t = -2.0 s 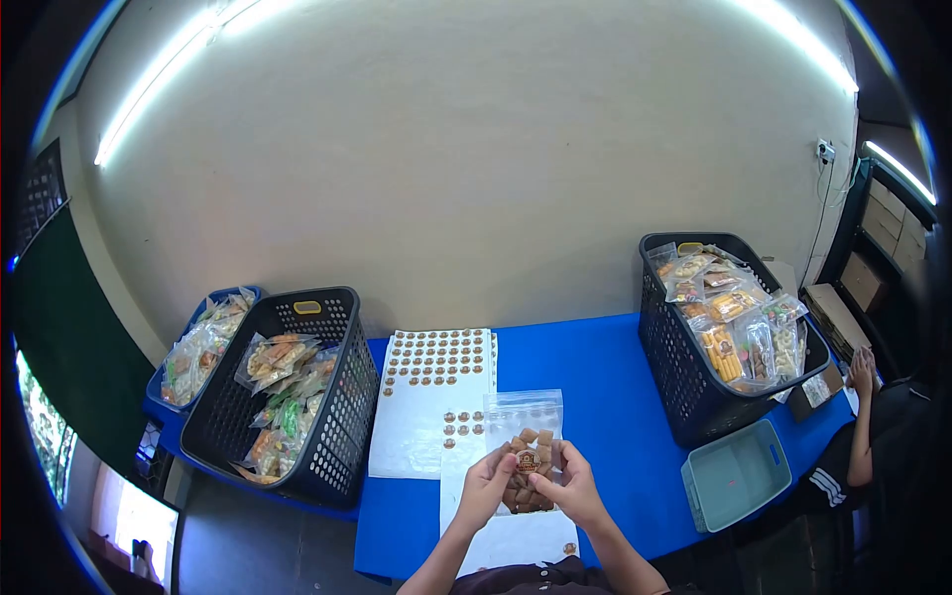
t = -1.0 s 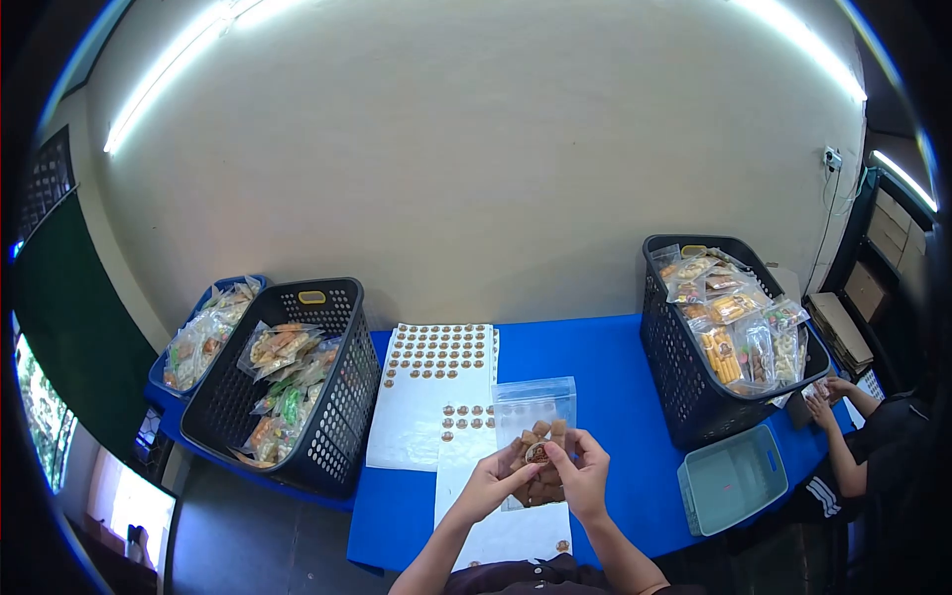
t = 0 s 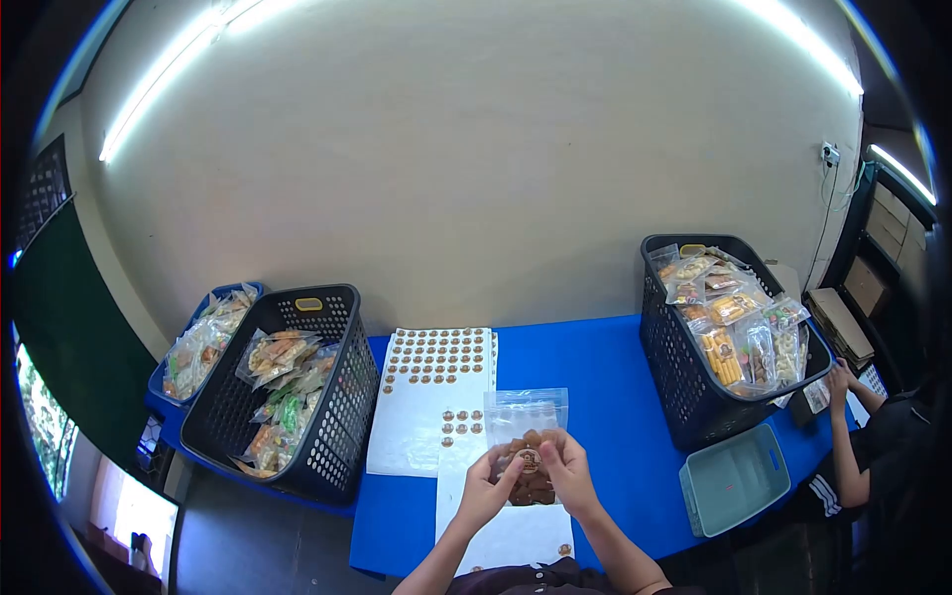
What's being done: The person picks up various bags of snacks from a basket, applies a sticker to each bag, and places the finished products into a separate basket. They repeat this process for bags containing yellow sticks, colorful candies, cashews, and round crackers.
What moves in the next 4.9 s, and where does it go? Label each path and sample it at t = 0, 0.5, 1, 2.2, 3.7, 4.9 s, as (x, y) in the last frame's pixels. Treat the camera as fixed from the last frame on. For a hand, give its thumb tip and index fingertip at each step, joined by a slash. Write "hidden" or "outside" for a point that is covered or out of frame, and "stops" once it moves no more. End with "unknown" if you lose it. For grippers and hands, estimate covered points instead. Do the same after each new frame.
clear bag of brown snacks: (527, 449) (526, 447) (521, 449) (532, 472) (531, 466) (545, 435)
left hand: (520, 460)/(522, 450) (515, 462)/(518, 450) (512, 466)/(513, 455) (527, 452)/(528, 448) (527, 466)/(527, 452) (523, 480)/(500, 441)
right hand: (538, 444)/(535, 450) (532, 442)/(530, 435) (526, 448)/(525, 437) (538, 451)/(536, 449) (534, 457)/(549, 435) (570, 439)/(562, 436)

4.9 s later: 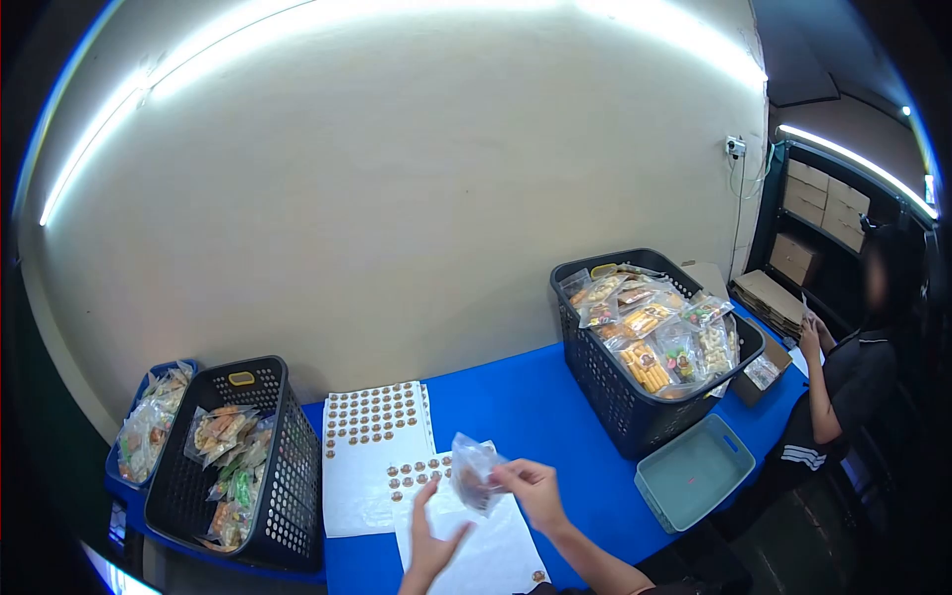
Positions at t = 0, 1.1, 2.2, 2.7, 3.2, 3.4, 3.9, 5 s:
clear bag of brown snacks: (476, 475) (488, 519) (696, 326) (687, 350) stops
black basket with yellow handles, partly filled with snack bags: (235, 463) (235, 463) (235, 463) (235, 463) (235, 463) (235, 463) (235, 463) (220, 476)
left hand: (464, 519)/(433, 487) (477, 522)/(487, 539) (412, 526)/(417, 520) (403, 533)/(405, 527) (258, 501)/(247, 499) (267, 514)/(254, 522) (270, 520)/(258, 529) (272, 522)/(259, 527)
right hand: (499, 474)/(491, 472) (505, 512)/(510, 534) (695, 353)/(693, 351) (648, 405)/(645, 403) (524, 511)/(518, 508) (531, 504)/(525, 501) (521, 533)/(517, 527) (466, 558)/(465, 549)

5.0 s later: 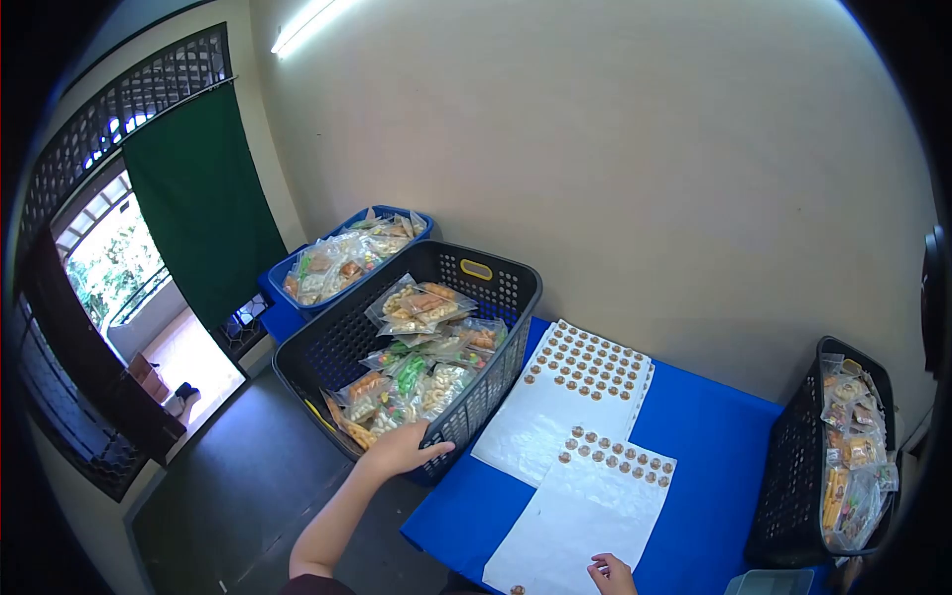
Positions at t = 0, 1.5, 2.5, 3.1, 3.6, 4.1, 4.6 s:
clear bag of colorful candies: hidden (512, 452) (489, 498) (442, 502) (471, 507) (477, 514) (570, 523)
round brown sticker: (565, 457) (565, 457) (565, 457) (565, 457) (565, 458) (559, 484) (632, 509)
left hand: (450, 443)/(426, 434) (480, 435)/(489, 409) (501, 506)/(502, 497) (459, 512)/(456, 503) (488, 524)/(485, 510) (492, 528)/(492, 516) (573, 529)/(575, 518)
right hand: (590, 569)/(594, 559) (577, 555)/(573, 547) (563, 520)/(557, 517) (560, 473)/(571, 457) (561, 472)/(570, 458) (556, 489)/(561, 482) (639, 509)/(637, 502)

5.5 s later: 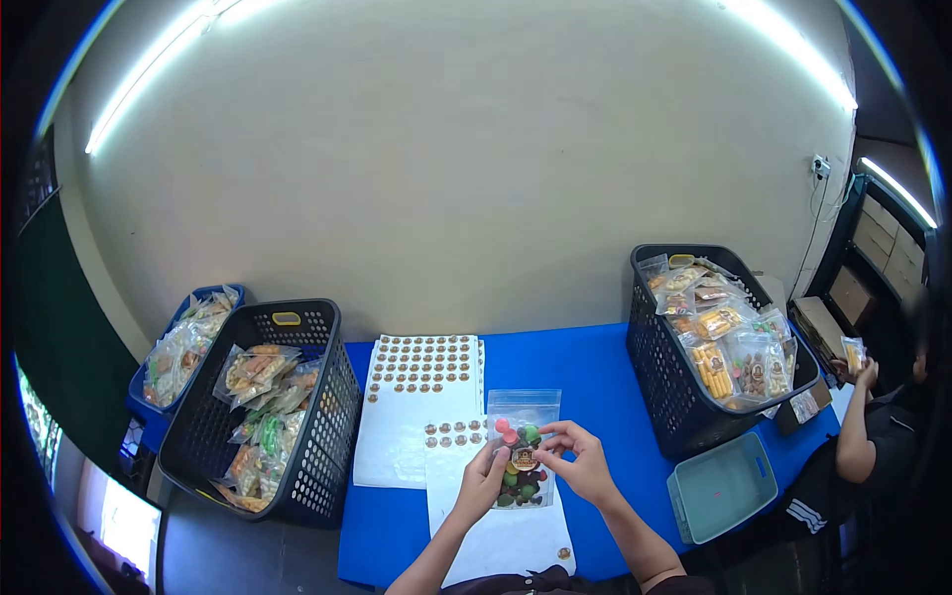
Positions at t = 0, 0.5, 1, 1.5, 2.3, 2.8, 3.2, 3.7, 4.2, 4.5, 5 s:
clear bag of colorful candies: (522, 449) (528, 447) (517, 447) (520, 452) (507, 468) (520, 471) (523, 459) (519, 463) (512, 461) (510, 460) (519, 470)
round brown sticker: (524, 458) (534, 456) (521, 455) (523, 462) (511, 477) (522, 481) (524, 468) (520, 472) (513, 471) (512, 470) (518, 481)
left hand: (506, 449)/(513, 441) (525, 457)/(521, 438) (514, 455)/(511, 438) (517, 468)/(514, 450) (505, 466)/(506, 462) (516, 471)/(517, 465) (515, 483)/(514, 472) (505, 475)/(512, 475) (499, 467)/(503, 474) (502, 469)/(508, 473) (508, 468)/(508, 481)
right hand: (538, 456)/(543, 435) (545, 454)/(553, 433) (551, 452)/(569, 431) (536, 462)/(541, 455) (519, 463)/(517, 460) (528, 465)/(525, 462) (534, 461)/(530, 453) (522, 480)/(526, 454) (519, 479)/(522, 454) (517, 467)/(519, 460) (520, 464)/(521, 466)

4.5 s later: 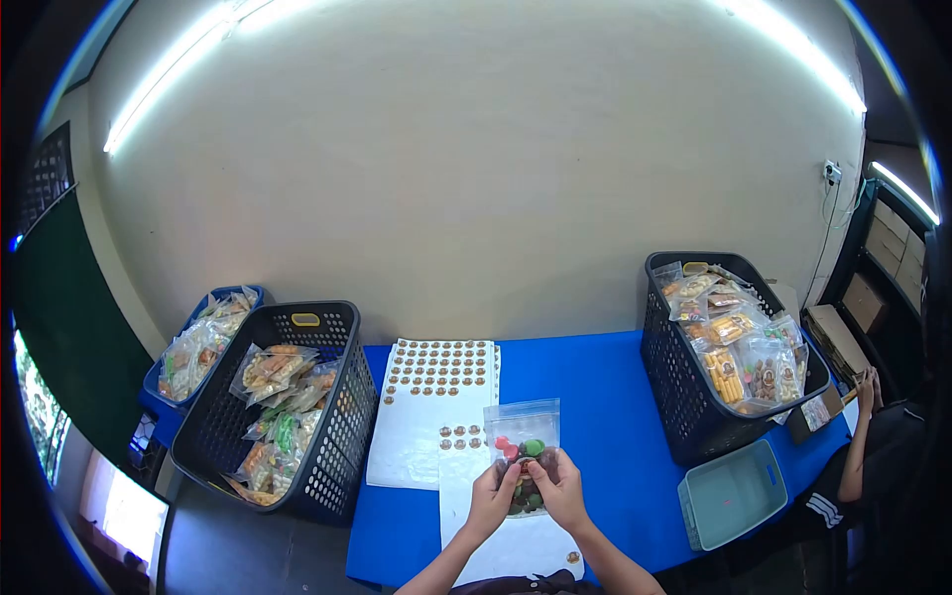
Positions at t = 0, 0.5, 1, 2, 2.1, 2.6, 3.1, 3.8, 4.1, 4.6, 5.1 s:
clear bag of colorful candies: (524, 458) (532, 468) (532, 491) (522, 456) (520, 446) (517, 470) (521, 455) (529, 444) (538, 423) (545, 445) (720, 355)
round brown sticker: (525, 466) (530, 478) (530, 497) (521, 465) hidden hidden hidden hidden hidden (548, 452) hidden
left hand: (515, 466)/(521, 471) (521, 466)/(521, 480) (526, 448)/(528, 452) (487, 436)/(486, 432) (511, 450)/(505, 437) (509, 451)/(510, 445) (507, 443)/(505, 443) (496, 432)/(496, 423) (555, 474)/(532, 438) (532, 450)/(534, 443) (515, 467)/(516, 454)
right hand: (531, 464)/(533, 458) (533, 462)/(534, 464) (534, 452)/(535, 451) (556, 430)/(552, 430) (549, 435)/(546, 434) (529, 448)/(531, 441) (544, 444)/(543, 442) (565, 431)/(558, 429) (544, 452)/(538, 444) (554, 476)/(553, 463) (724, 386)/(731, 376)

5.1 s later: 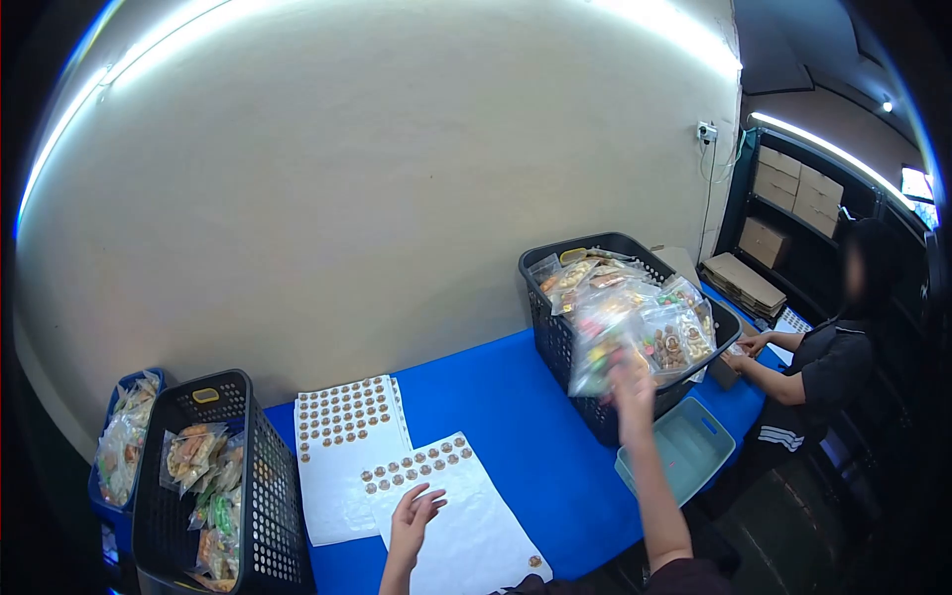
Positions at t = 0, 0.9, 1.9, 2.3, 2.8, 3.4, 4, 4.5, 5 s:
clear bag of cashews: hidden hidden hidden (193, 440) (380, 471) (445, 480) (384, 513) stops
round brown sticker: hidden hidden hidden hidden hidden hidden (463, 451) (466, 453) (471, 471)
left hand: (429, 501)/(428, 487) (211, 490)/(209, 479) (219, 491)/(207, 479) (188, 440)/(180, 425) (366, 498)/(349, 472) (413, 536)/(417, 528) (391, 521)/(391, 517) stops
right hand: (618, 372)/(625, 359) (515, 481)/(508, 476) (480, 490)/(475, 489) (480, 501)/(476, 499) (420, 554)/(404, 541) (459, 483)/(450, 482) (450, 466)/(453, 455) (471, 462)/(468, 451) (474, 472)/(477, 465)

